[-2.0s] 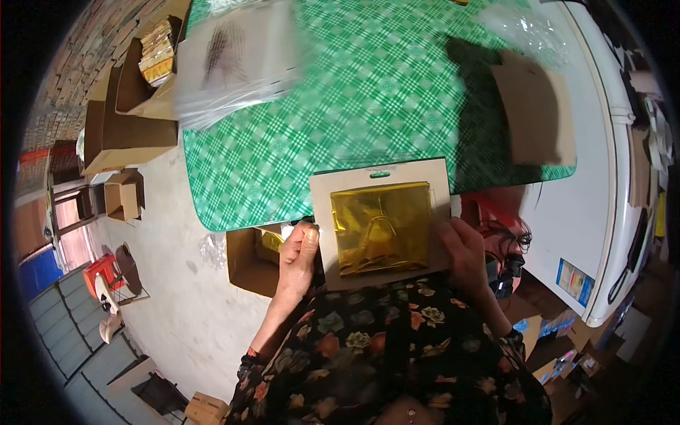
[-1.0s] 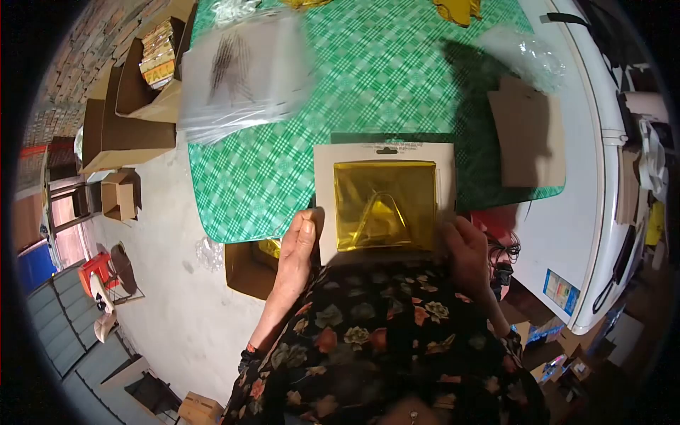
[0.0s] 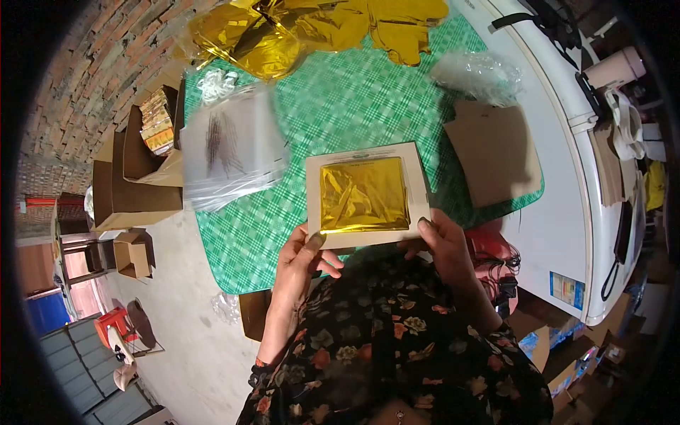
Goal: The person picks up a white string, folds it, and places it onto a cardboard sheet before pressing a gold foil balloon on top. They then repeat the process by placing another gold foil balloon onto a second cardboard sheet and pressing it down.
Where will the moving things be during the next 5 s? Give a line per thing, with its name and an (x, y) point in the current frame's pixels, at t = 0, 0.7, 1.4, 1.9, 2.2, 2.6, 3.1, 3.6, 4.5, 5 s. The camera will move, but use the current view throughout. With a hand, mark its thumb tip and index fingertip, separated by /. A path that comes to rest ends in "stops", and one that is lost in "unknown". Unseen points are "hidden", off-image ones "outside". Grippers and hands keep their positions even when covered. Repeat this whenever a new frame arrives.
gold foil balloon on cardboard sheet in clear sleeve: (365, 195) (361, 186) (358, 190) (362, 186) (361, 183) (361, 181) (361, 177) stops
left hand: (314, 231)/(324, 229) (316, 229)/(326, 247) (322, 236)/(322, 257) (362, 237)/(361, 216) (374, 231)/(379, 208) (370, 224)/(381, 196) (377, 222)/(387, 190) (345, 219)/(353, 195) (321, 213)/(322, 187) (319, 215)/(314, 184)
right hand: (421, 222)/(408, 220) (421, 212)/(417, 228) (420, 216)/(431, 220) (385, 259)/(379, 242) (383, 256)/(378, 240) (385, 255)/(376, 241) (387, 257)/(378, 243) (385, 255)/(379, 241) (342, 262)/(344, 229) (326, 263)/(328, 223)

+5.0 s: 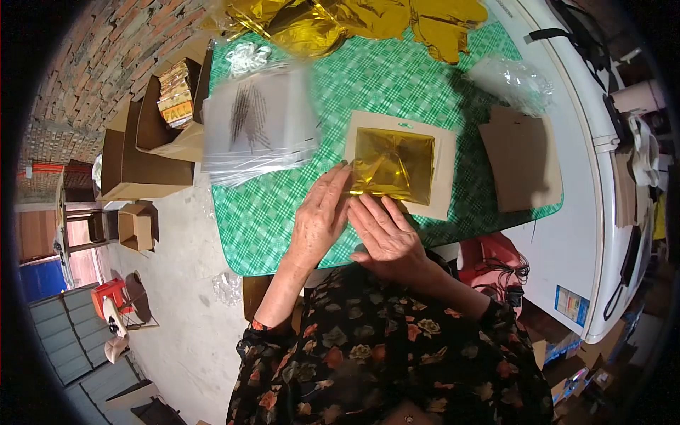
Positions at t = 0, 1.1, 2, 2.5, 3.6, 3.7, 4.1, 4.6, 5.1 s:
gold foil balloon on cardboard sheet in clear sleeve: (395, 165) (402, 167) (400, 176) (403, 178) (408, 177) stops
left hand: (347, 201)/(347, 168) (350, 196)/(349, 174) (355, 217)/(354, 209) (367, 189)/(367, 150) (374, 167)/(373, 133) (374, 167)/(374, 135) (376, 168)/(376, 137) (421, 179)/(428, 150) (423, 186)/(429, 154)
right hand: (350, 252)/(356, 210) (350, 240)/(364, 195) (360, 244)/(371, 204) (364, 244)/(374, 208) (376, 239)/(378, 206) (378, 239)/(378, 207) (377, 234)/(377, 202) (374, 236)/(378, 218) (395, 242)/(422, 198)

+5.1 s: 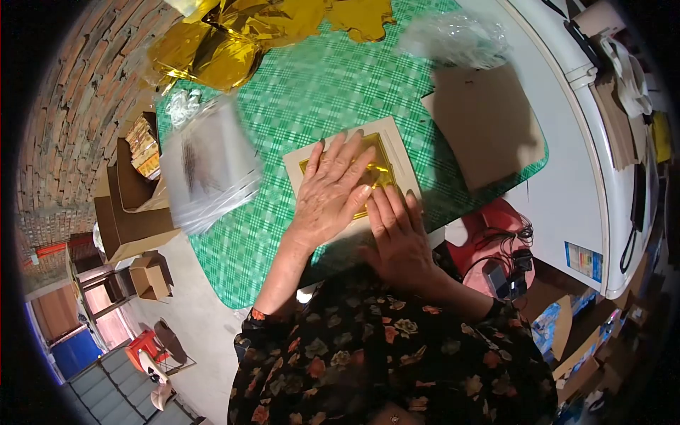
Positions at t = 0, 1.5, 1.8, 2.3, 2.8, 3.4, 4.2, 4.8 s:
right hand: (360, 249)/(372, 200) (406, 234)/(417, 203) (385, 230)/(409, 182) (381, 222)/(404, 174) (384, 218)/(400, 175) (391, 223)/(404, 180) (382, 215)/(403, 171) (385, 217)/(400, 171)

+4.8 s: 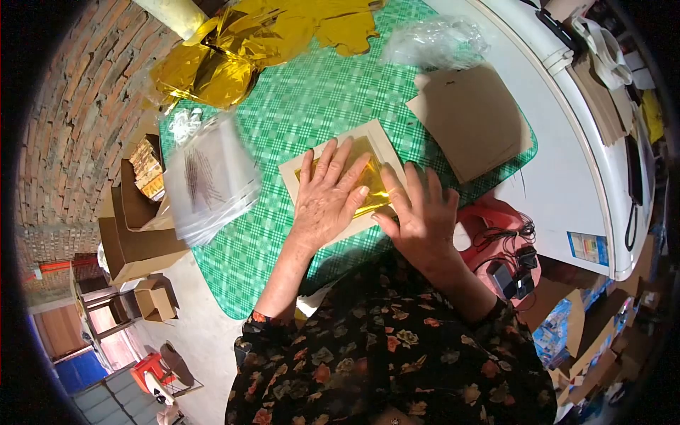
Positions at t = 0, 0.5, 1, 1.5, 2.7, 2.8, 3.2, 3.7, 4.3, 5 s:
right hand: (381, 217)/(390, 170) (383, 214)/(396, 172) (384, 214)/(397, 171) (384, 216)/(393, 174) (383, 217)/(393, 177) (384, 217)/(393, 178) (385, 217)/(391, 180) (383, 221)/(388, 183) (394, 235)/(404, 198) (381, 225)/(396, 182)

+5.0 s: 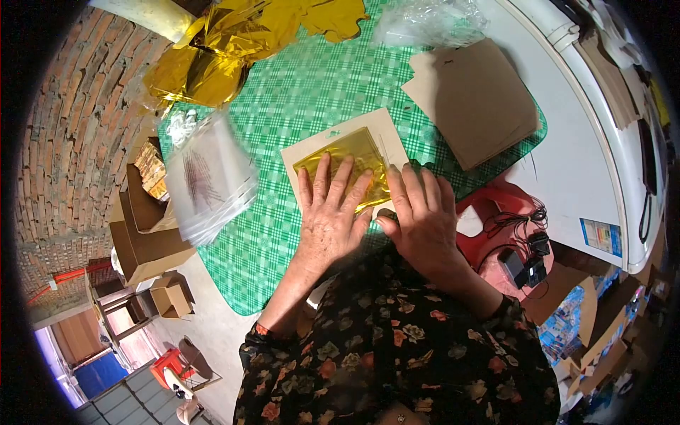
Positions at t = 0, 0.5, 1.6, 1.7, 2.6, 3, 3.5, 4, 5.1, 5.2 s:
gold foil balloon on cardboard sheet in clear sleeve: (345, 173) (345, 174) (347, 177) (347, 176) (341, 185) (338, 188) (337, 189) (337, 188) stops
left hand: (370, 210)/(367, 173) (370, 210)/(367, 173) (377, 217)/(368, 171) (375, 212)/(366, 170) (325, 225)/(305, 189) (324, 241)/(305, 211) (341, 267)/(333, 249) (347, 262)/(328, 237) (341, 252)/(309, 225) (341, 251)/(308, 225)
right hand: (381, 217)/(394, 171) (392, 224)/(397, 185) (410, 187)/(398, 165) (410, 188)/(397, 166) (405, 192)/(390, 170) stops

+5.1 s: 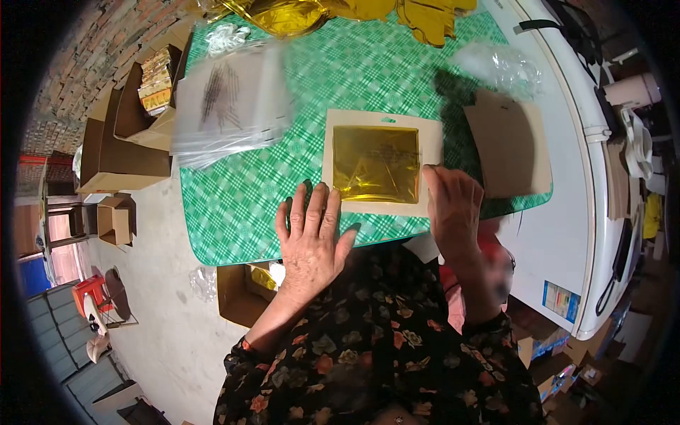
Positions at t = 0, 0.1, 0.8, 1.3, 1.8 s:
gold foil balloon on cardboard sheet in clear sleeve: (378, 163) (379, 162) (379, 161) (382, 168) (398, 179)
left hand: (352, 230)/(332, 190) (352, 229)/(331, 190) (352, 223)/(332, 182) (360, 239)/(350, 202) (356, 208)/(355, 173)
right hand: (431, 196)/(429, 168) (432, 196)/(429, 168) (432, 195)/(431, 166) (382, 245)/(372, 233) (367, 250)/(364, 225)

